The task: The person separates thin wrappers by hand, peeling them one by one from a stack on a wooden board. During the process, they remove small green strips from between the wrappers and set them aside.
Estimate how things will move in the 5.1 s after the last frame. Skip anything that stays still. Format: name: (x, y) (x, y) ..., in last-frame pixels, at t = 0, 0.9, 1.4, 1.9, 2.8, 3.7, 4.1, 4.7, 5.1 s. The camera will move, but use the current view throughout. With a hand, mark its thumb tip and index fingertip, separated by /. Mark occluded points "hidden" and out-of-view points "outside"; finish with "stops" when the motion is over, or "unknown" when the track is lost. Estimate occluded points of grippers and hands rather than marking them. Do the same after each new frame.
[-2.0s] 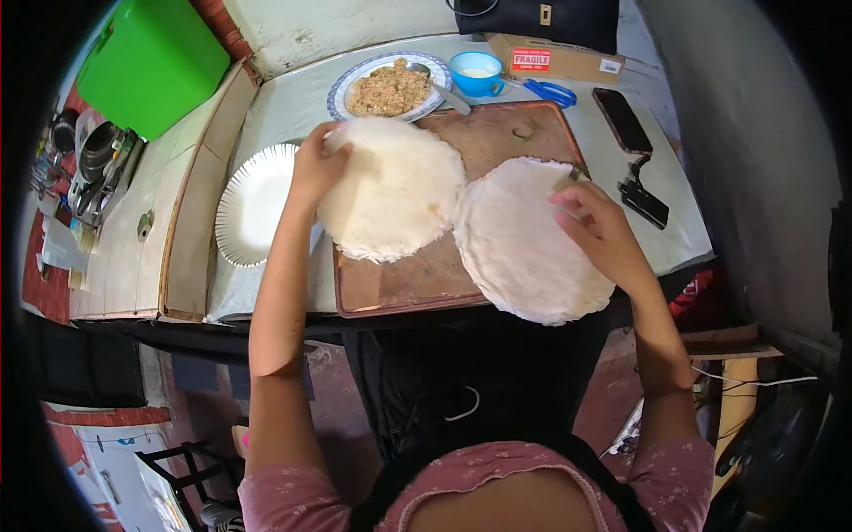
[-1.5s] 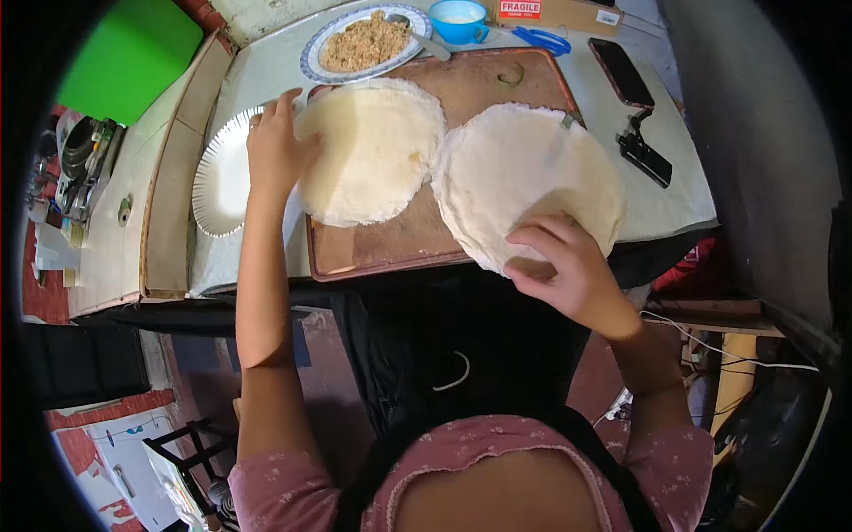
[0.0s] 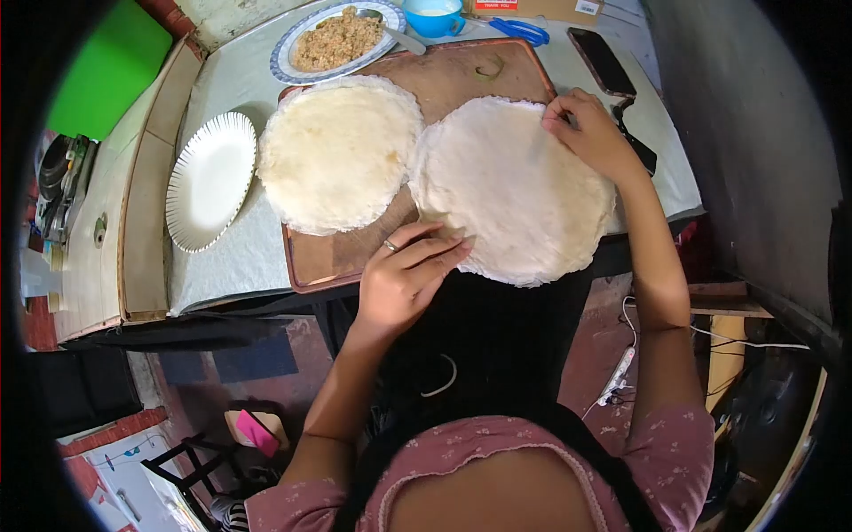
thin round wrapper: (513, 190) (508, 187) (515, 204) (510, 227) (490, 219) (492, 229) (494, 229) (498, 237) (490, 232)
stack of round wrappers: (513, 193) (508, 189) (515, 204) (506, 207) (490, 203) stops
left hand: (449, 264)/(467, 245) (452, 267)/(469, 248) (489, 288)/(504, 276) (477, 229)/(463, 241) (433, 223)/(427, 182) (407, 218)/(430, 172) (423, 221)/(433, 178) (457, 241)/(448, 189) (454, 258)/(449, 205)
right hand: (549, 124)/(553, 118) (524, 116)/(529, 107) (512, 125)/(511, 116) (459, 186)/(455, 177) (468, 168)/(452, 151) (473, 182)/(466, 176) (478, 187)/(462, 178) (504, 185)/(483, 186) (483, 195)/(461, 185)

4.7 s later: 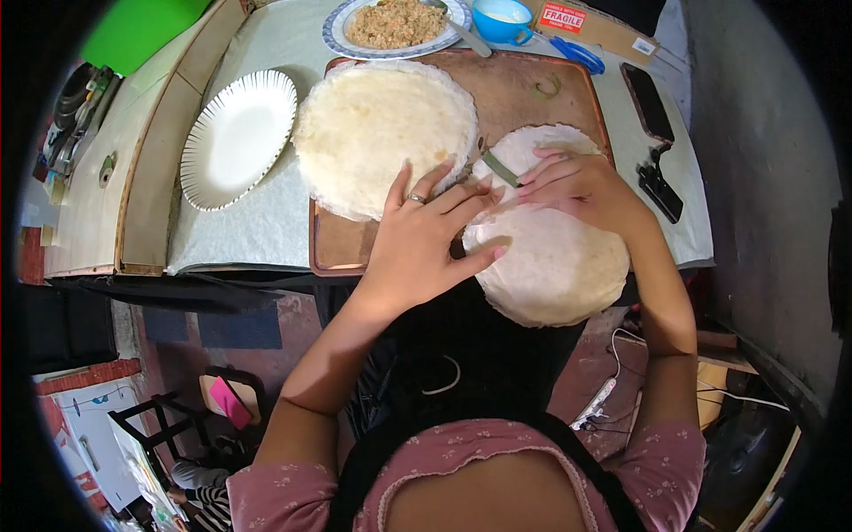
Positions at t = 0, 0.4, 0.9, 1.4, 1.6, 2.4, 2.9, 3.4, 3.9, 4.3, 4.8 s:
stack of round wrappers: (546, 225) (543, 223) (549, 224) (543, 230) (549, 237) (560, 236) (561, 230) (565, 229) (563, 225) (560, 226) (565, 220)
left hand: (494, 252)/(496, 199) (490, 268)/(493, 215) (496, 258)/(504, 195) (497, 263)/(504, 199) (499, 263)/(506, 200) (518, 245)/(517, 181) (537, 238)/(543, 164) (548, 221)/(554, 162) (542, 216)/(557, 161) (534, 179)/(556, 157) (536, 178)/(557, 157)
right hand: (547, 206)/(528, 203) (528, 212)/(509, 198) (546, 178)/(530, 170) (568, 196)/(553, 186) (567, 200)/(550, 188) (565, 181)/(554, 173) (577, 195)/(566, 185) (575, 194)/(568, 179) (588, 213)/(579, 199) (583, 201)/(573, 182) (598, 244)/(586, 215)

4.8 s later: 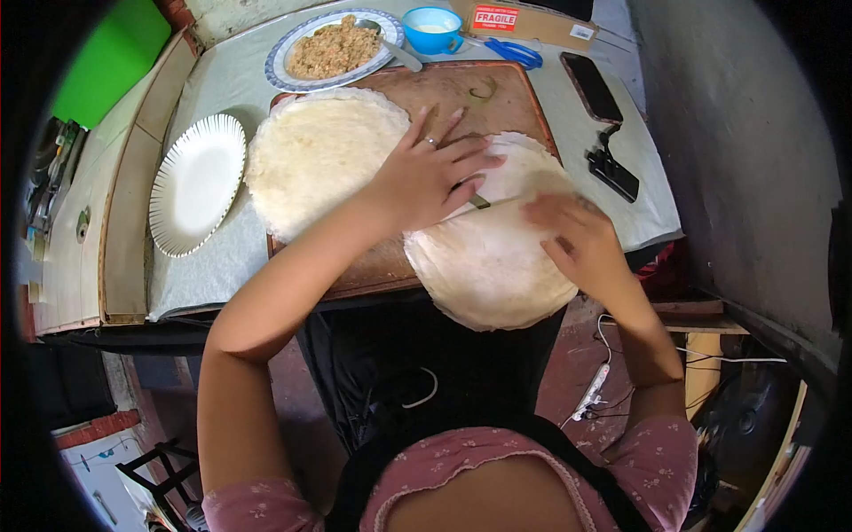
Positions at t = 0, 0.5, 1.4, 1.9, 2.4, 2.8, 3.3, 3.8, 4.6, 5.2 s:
thin round wrapper: (493, 262) (492, 267) (538, 206) (553, 214) (561, 262) (593, 299) (601, 370) (491, 203) stops
stack of round wrappers: (499, 219) (507, 214) (522, 172) (520, 177) (515, 179) (516, 185) stops
left hand: (477, 183)/(496, 158) (517, 187)/(536, 169) (499, 146)/(486, 108) (510, 154)/(521, 126) (511, 153)/(520, 125) (514, 152)/(519, 125) (516, 177)/(523, 139) (420, 224)/(407, 166) (427, 263)/(390, 164) (425, 243)/(391, 164)
right hand: (549, 237)/(530, 210) (555, 268)/(536, 238) (578, 155)/(541, 130) (620, 211)/(583, 180) (636, 309)/(614, 265) (664, 366)/(638, 317) (668, 333)/(617, 283) (557, 205)/(566, 151) (446, 237)/(465, 238) (443, 247)/(459, 242)

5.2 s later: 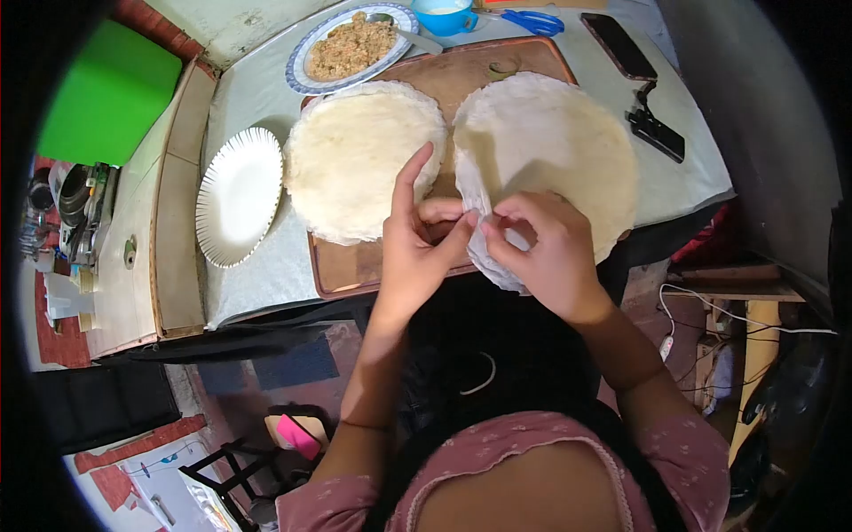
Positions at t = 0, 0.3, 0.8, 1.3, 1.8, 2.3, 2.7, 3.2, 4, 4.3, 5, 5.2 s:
thin round wrapper: (539, 176) (539, 173) (530, 176) (514, 192) (532, 180) (515, 171) (501, 167) (492, 167) stops
left hand: (471, 225)/(426, 150) (471, 232)/(423, 154) (462, 217)/(414, 151) (439, 195)/(409, 154) (456, 223)/(416, 154) (453, 228)/(394, 157) (451, 237)/(385, 157) (457, 242)/(365, 164) (458, 249)/(398, 165) (456, 241)/(390, 164) (451, 229)/(368, 169) (454, 229)/(371, 174)
right hand: (490, 227)/(506, 220) (484, 234)/(500, 229) (493, 226)/(499, 219) (600, 177)/(605, 156) (607, 168)/(608, 148) (586, 212)/(582, 193) (483, 243)/(483, 227) (471, 236)/(474, 229) (465, 228)/(479, 224) (473, 212)/(484, 207) (469, 232)/(472, 212) (466, 225)/(460, 201)

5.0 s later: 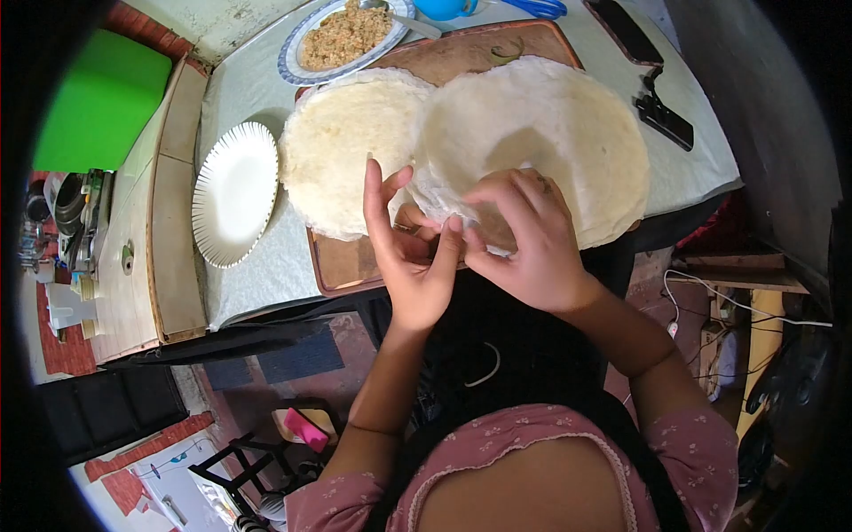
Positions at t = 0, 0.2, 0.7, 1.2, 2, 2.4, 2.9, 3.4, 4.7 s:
thin round wrapper: (495, 153) (499, 152) (500, 152) (502, 156) (497, 157) (505, 188) (522, 179) (542, 194) (530, 203)
left hand: (456, 222)/(366, 162) (460, 223)/(370, 167) (458, 229)/(404, 167) (453, 235)/(400, 166) (443, 209)/(381, 141) (419, 246)/(404, 162) (420, 254)/(445, 180) (482, 278)/(493, 171) (528, 305)/(486, 176)
right hand: (475, 225)/(479, 205) (472, 219)/(465, 193) (465, 210)/(461, 187) (463, 216)/(458, 193) (481, 230)/(462, 208) (602, 133)/(608, 104) (582, 164)/(591, 118) (570, 195)/(581, 125) (551, 193)/(561, 193)

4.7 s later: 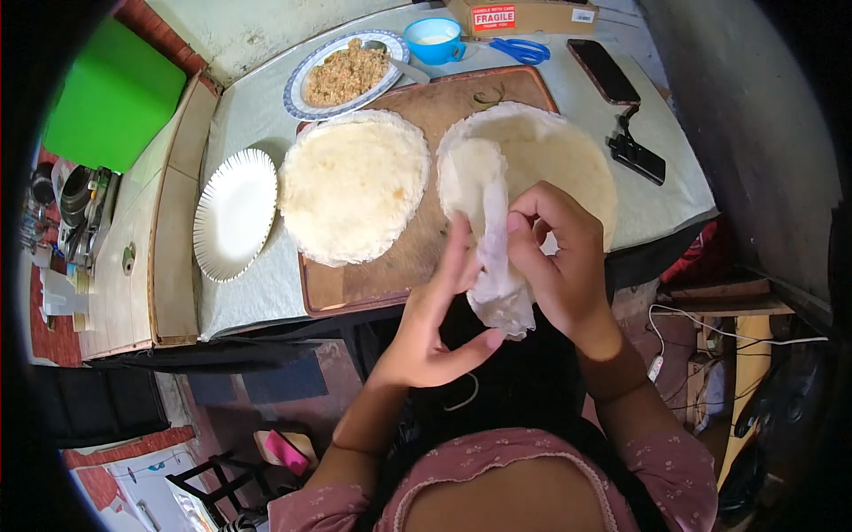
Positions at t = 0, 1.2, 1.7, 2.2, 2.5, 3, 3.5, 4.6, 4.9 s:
thin round wrapper: (490, 237) (482, 251) (481, 249) (451, 193) (458, 139) (468, 199) (461, 194) (464, 207) (460, 199)
left hand: (490, 328)/(452, 213) (465, 248)/(464, 258) (468, 259)/(462, 265) (452, 242)/(457, 175) (475, 226)/(497, 205) (471, 261)/(467, 273) (462, 243)/(451, 237) (444, 241)/(434, 232) (453, 244)/(443, 235)
right hand: (508, 228)/(517, 228) (479, 251)/(486, 231) (480, 235)/(491, 215) (466, 236)/(457, 210) (484, 250)/(488, 228) (493, 231)/(503, 226) (457, 245)/(464, 226) (486, 216)/(487, 208) (467, 219)/(465, 204)

